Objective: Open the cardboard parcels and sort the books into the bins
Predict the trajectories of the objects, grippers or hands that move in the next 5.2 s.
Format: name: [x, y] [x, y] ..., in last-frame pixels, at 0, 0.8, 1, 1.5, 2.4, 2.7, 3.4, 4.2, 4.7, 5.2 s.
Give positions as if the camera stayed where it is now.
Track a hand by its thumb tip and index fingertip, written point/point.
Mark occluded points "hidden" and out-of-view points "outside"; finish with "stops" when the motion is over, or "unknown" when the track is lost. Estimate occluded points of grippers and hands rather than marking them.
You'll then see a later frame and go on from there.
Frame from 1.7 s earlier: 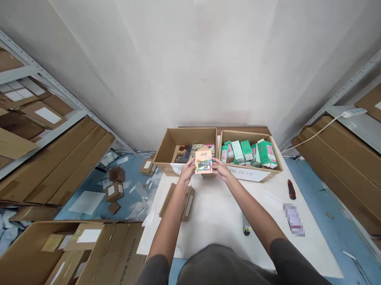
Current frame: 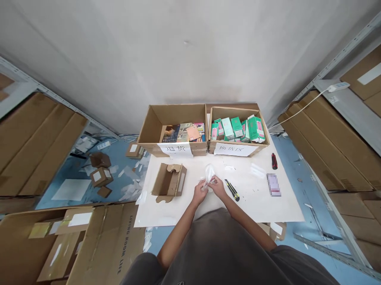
small open cardboard box: [169, 181] [183, 184] [186, 182] [188, 184] [262, 176] [323, 233] hidden hidden hidden hidden
clear plastic wrap: [209, 175] [181, 188] [183, 189] [189, 189] [293, 192] [365, 259] hidden hidden hidden hidden
left hand: [207, 189]/[210, 181] [183, 199]/[175, 189] [186, 198]/[180, 188] [189, 205]/[185, 193] [250, 194]/[251, 193] [299, 237]/[299, 235] [204, 207]/[210, 199] outside [64, 248]/[50, 245] [79, 234]/[73, 229]
right hand: [207, 184]/[209, 181] [179, 184]/[179, 183] unknown

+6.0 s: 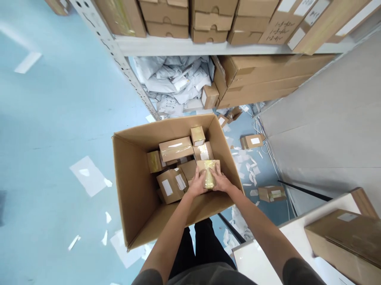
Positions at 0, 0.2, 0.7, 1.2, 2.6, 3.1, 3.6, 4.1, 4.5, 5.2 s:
taped cardboard parcel with white label: [208, 173] [203, 179] [220, 195] outside outside outside outside outside outside outside
right hand: [214, 191]/[209, 169] [211, 198]/[205, 173] [220, 232]/[226, 195] outside outside outside outside outside outside outside

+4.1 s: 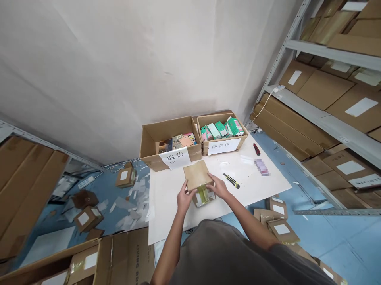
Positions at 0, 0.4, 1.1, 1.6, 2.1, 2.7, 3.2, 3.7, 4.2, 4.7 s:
yellow and black utility knife: [232, 180] [232, 180] [232, 180] [232, 180] [232, 180] [232, 180] [231, 182] [226, 173] [192, 172] [193, 173]
left hand: [195, 189]/[187, 180] [199, 186]/[190, 179] [195, 180]/[185, 174] [200, 194]/[189, 182] [190, 185]/[181, 177] [188, 195]/[187, 173] [192, 198]/[187, 177] [196, 194]/[188, 174] [194, 196]/[188, 174] [193, 198]/[188, 175]
right hand: [209, 186]/[207, 174] [207, 183]/[205, 173] [206, 172]/[203, 166] [211, 190]/[208, 176] [197, 181]/[198, 170] [227, 190]/[228, 184] [233, 184]/[233, 181] [226, 176]/[227, 172] [193, 175]/[191, 168] [193, 181]/[192, 171]

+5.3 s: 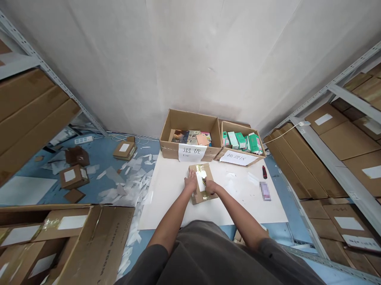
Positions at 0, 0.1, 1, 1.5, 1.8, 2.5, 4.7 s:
taped cardboard parcel with white label: [202, 183] [201, 182] [202, 183] [196, 185] stops
yellow and black utility knife: [205, 183] [206, 188] [215, 184] [219, 182] [218, 197] [215, 201] [218, 198]
left hand: [197, 197]/[197, 172] [196, 197]/[198, 172] [203, 205]/[209, 186] [201, 205]/[205, 189] [201, 205]/[206, 187] [201, 204]/[204, 187] [202, 194]/[205, 175]

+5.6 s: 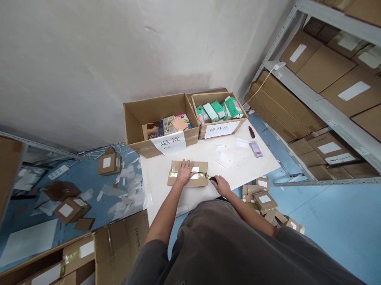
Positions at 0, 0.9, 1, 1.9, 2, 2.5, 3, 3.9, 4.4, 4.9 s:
taped cardboard parcel with white label: [188, 173] [188, 176] [190, 175] [208, 172] [205, 171] stops
yellow and black utility knife: [213, 179] [221, 175] [221, 174] [223, 169] [220, 163] [222, 159] [226, 169] [228, 169] [223, 167] [225, 163]
left hand: [196, 172]/[194, 162] [197, 174]/[192, 163] [197, 173]/[191, 163] [207, 191]/[213, 178] [211, 190]/[212, 176] [218, 178]/[210, 167] [218, 178]/[210, 168] [211, 170]/[203, 158] [209, 167]/[202, 158] [208, 165]/[202, 158]
right hand: [211, 181]/[213, 180] [221, 173]/[224, 173] unknown

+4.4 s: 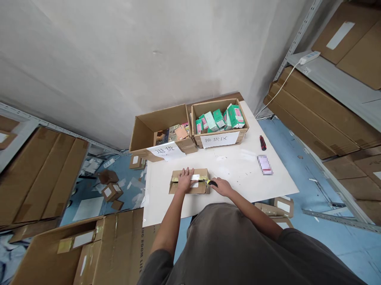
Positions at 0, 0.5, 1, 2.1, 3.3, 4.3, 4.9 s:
yellow and black utility knife: [211, 183] [215, 179] [217, 180] [214, 175] [215, 176] [223, 178] [216, 177]
left hand: [197, 180]/[193, 169] [198, 178]/[193, 169] [196, 178]/[193, 170] [197, 176]/[193, 170] [198, 178]/[194, 171] [202, 180]/[196, 171] [203, 177]/[201, 169]
right hand: [211, 186]/[211, 182] [216, 181]/[217, 178] [218, 183]/[218, 178] [216, 178]/[216, 174] [216, 180]/[216, 177] [223, 180]/[226, 178] [215, 179]/[218, 176]

